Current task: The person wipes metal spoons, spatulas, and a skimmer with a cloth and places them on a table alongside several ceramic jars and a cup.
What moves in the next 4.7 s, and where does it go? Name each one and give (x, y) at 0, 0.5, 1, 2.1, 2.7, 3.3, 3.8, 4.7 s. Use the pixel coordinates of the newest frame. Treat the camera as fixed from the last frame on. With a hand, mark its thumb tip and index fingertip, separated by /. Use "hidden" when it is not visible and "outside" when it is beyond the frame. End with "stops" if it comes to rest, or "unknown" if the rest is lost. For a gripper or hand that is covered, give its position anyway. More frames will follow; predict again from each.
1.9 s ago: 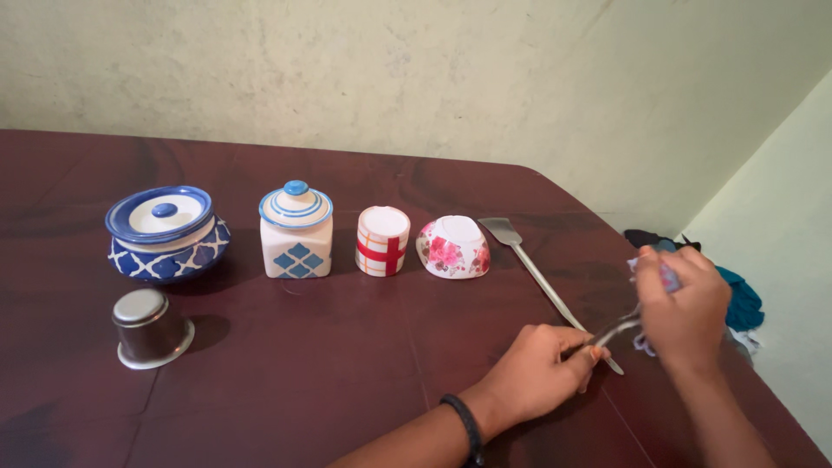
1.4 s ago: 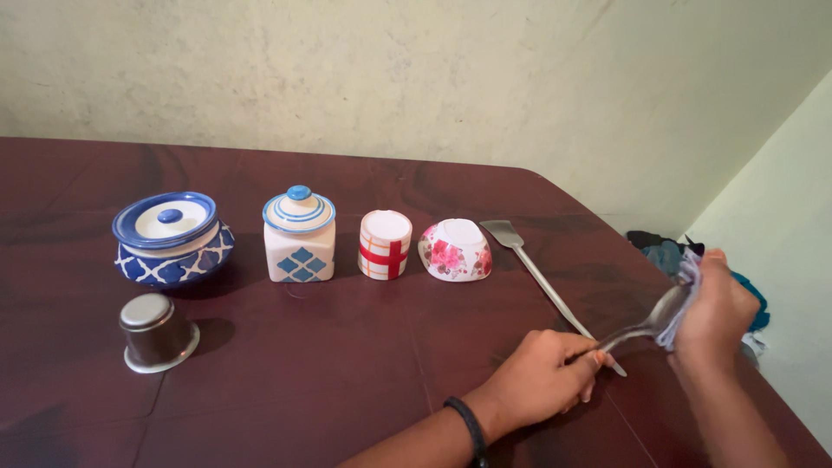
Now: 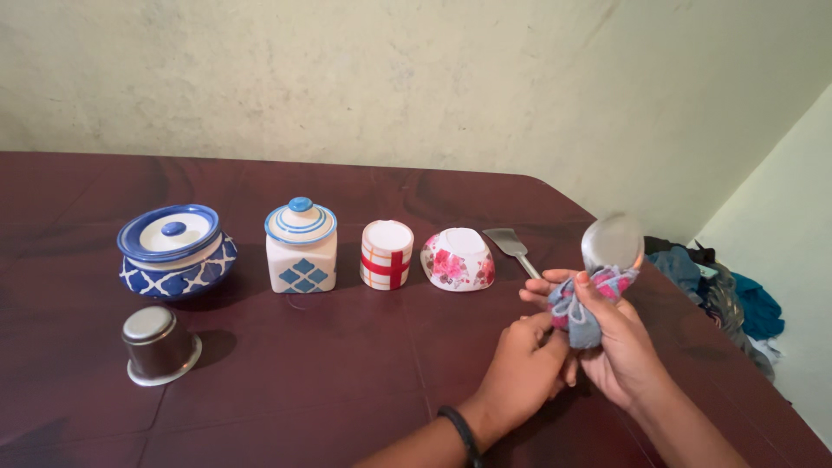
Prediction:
steel serving spoon: (601, 270) (560, 318) (551, 294) (554, 313) (489, 260) (516, 275) (617, 242) (566, 271)
blue and pink cloth: (585, 303) (571, 345) (570, 347) (563, 342) (567, 348) (593, 327) (646, 292) (606, 295)
left hand: (565, 329)/(579, 344) (546, 272)/(550, 298) (540, 236)/(569, 244) (538, 265)/(567, 284) (450, 189)/(483, 195) (497, 220)/(511, 216) (595, 248)/(567, 229) (581, 320)/(580, 280)
right hand: (590, 274)/(552, 275) (556, 306)/(540, 328) (549, 316)/(540, 347) (545, 310)/(534, 327) (538, 331)/(537, 353) (564, 310)/(558, 278) (622, 286)/(632, 259) (596, 298)/(608, 280)

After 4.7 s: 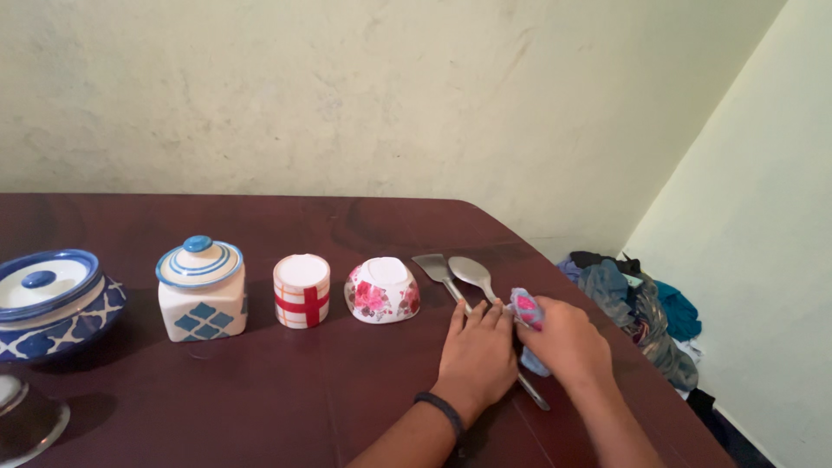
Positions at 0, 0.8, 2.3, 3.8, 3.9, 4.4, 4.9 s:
blue and pink cloth: (528, 319) (537, 306) outside outside outside outside outside
perforated steel skimmer: hidden hidden outside outside outside outside (511, 464)
left hand: (506, 345)/(504, 305) (526, 343)/(519, 302) outside outside outside (609, 440)/(609, 441) (427, 462)/outside
right hand: (518, 323)/(530, 303) (528, 312)/(541, 299) outside outside outside outside/(634, 449) outside/(528, 421)

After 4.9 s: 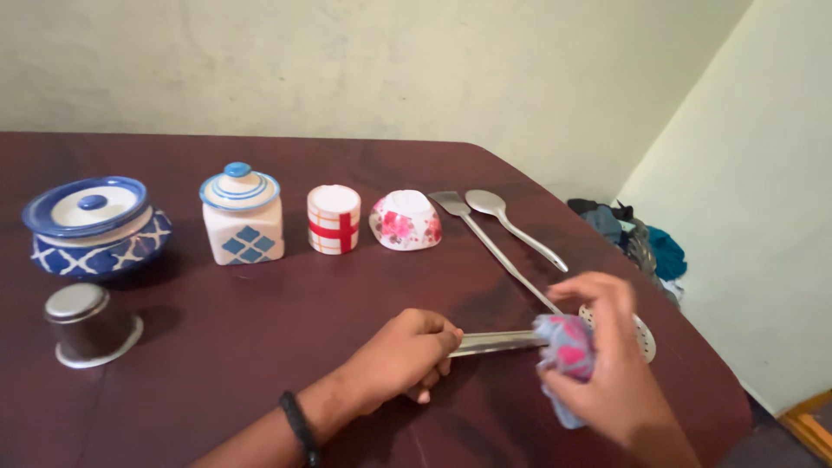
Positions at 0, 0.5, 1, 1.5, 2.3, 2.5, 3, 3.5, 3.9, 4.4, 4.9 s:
blue and pink cloth: (567, 354) (651, 294) (603, 315) (607, 321) (595, 335) (577, 336) (594, 324) (575, 312) (574, 330) (524, 341) (447, 370)
perforated steel skimmer: (526, 339) (538, 342) (538, 352) (544, 355) (537, 353) (529, 355) (536, 349) (537, 353) (531, 355) (519, 346) (524, 341)
left hand: (456, 338)/(463, 353) (464, 349)/(451, 372) (478, 364)/(472, 380) (492, 371)/(480, 391) (486, 370)/(472, 387) (488, 371)/(469, 392) (487, 364)/(469, 382) (490, 368)/(468, 392) (483, 363)/(467, 385) (476, 360)/(473, 378) (443, 304)/(464, 327)
right hand: (546, 369)/(545, 298) (665, 300)/(683, 283) (575, 328)/(581, 316) (597, 332)/(612, 331) (609, 340)/(623, 328) (591, 341)/(601, 332) (608, 328)/(619, 317) (582, 316)/(586, 302) (588, 340)/(596, 326) (528, 343)/(528, 327) (451, 362)/(456, 348)

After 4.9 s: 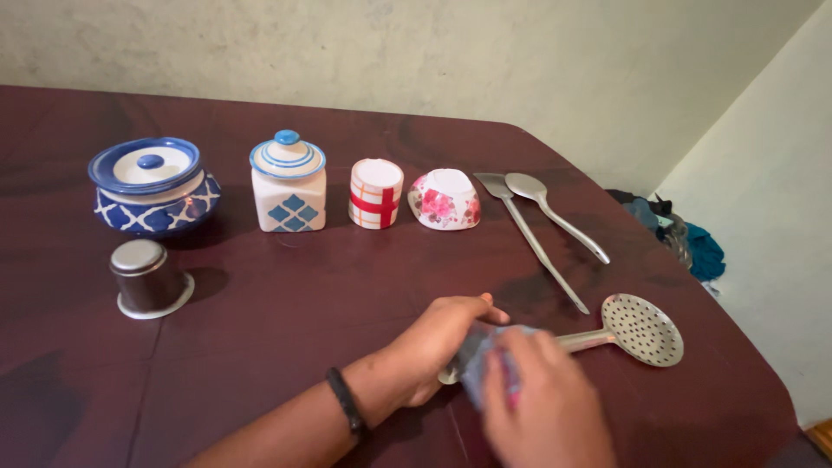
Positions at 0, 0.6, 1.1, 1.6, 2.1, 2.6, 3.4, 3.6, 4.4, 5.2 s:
blue and pink cloth: (490, 364) (497, 363) (479, 385) (603, 355) (653, 341) (634, 293) (759, 293) (635, 305) (622, 299) (644, 325)
perforated steel skimmer: (572, 342) (576, 341) (577, 340) (576, 358) (585, 344) (571, 330) (600, 340) (587, 337) stops
left hand: (487, 295)/(507, 320) (492, 312)/(507, 327) (504, 327)/(517, 332) (514, 369)/(523, 360) (522, 369)/(531, 372) (520, 366)/(534, 366) (535, 373)/(542, 336) (533, 373)/(535, 335) stops
right hand: (496, 357)/(500, 342) (497, 356)/(515, 338) (469, 367)/(489, 342) (610, 345)/(624, 336) (650, 324)/(666, 327) (635, 297)/(642, 278) (776, 298)/(796, 289) (659, 297)/(665, 285) (612, 302)/(614, 290) (648, 331)/(672, 333)

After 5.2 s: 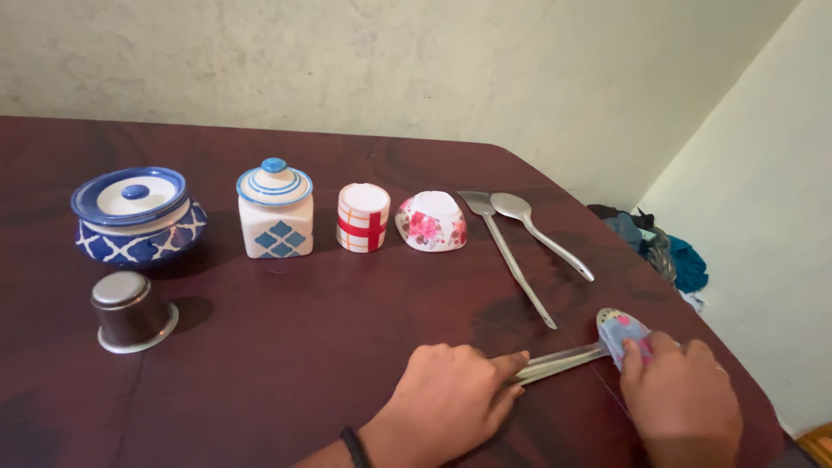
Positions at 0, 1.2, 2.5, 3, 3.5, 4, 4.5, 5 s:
blue and pink cloth: (627, 338) (577, 361) (483, 385) (417, 427) (587, 426) (706, 428) (708, 378) (685, 357)
perforated steel skimmer: (568, 359) (548, 366) (553, 362) (556, 370) (630, 336) (679, 281) (634, 263) (608, 250)
left hand: (517, 391)/(519, 360) (507, 385)/(505, 363) (475, 353)/(495, 354) (483, 384)/(506, 380) (535, 370)/(560, 365) (683, 352)/(680, 330) (675, 322)/(667, 295) (679, 309)/(676, 304)
right hand: (631, 344)/(654, 345) (577, 379)/(581, 350) (472, 412)/(483, 363) (415, 438)/(426, 397) (587, 444)/(578, 432) (685, 398)/(682, 370) (687, 332)/(680, 322) (658, 304)/(646, 299)

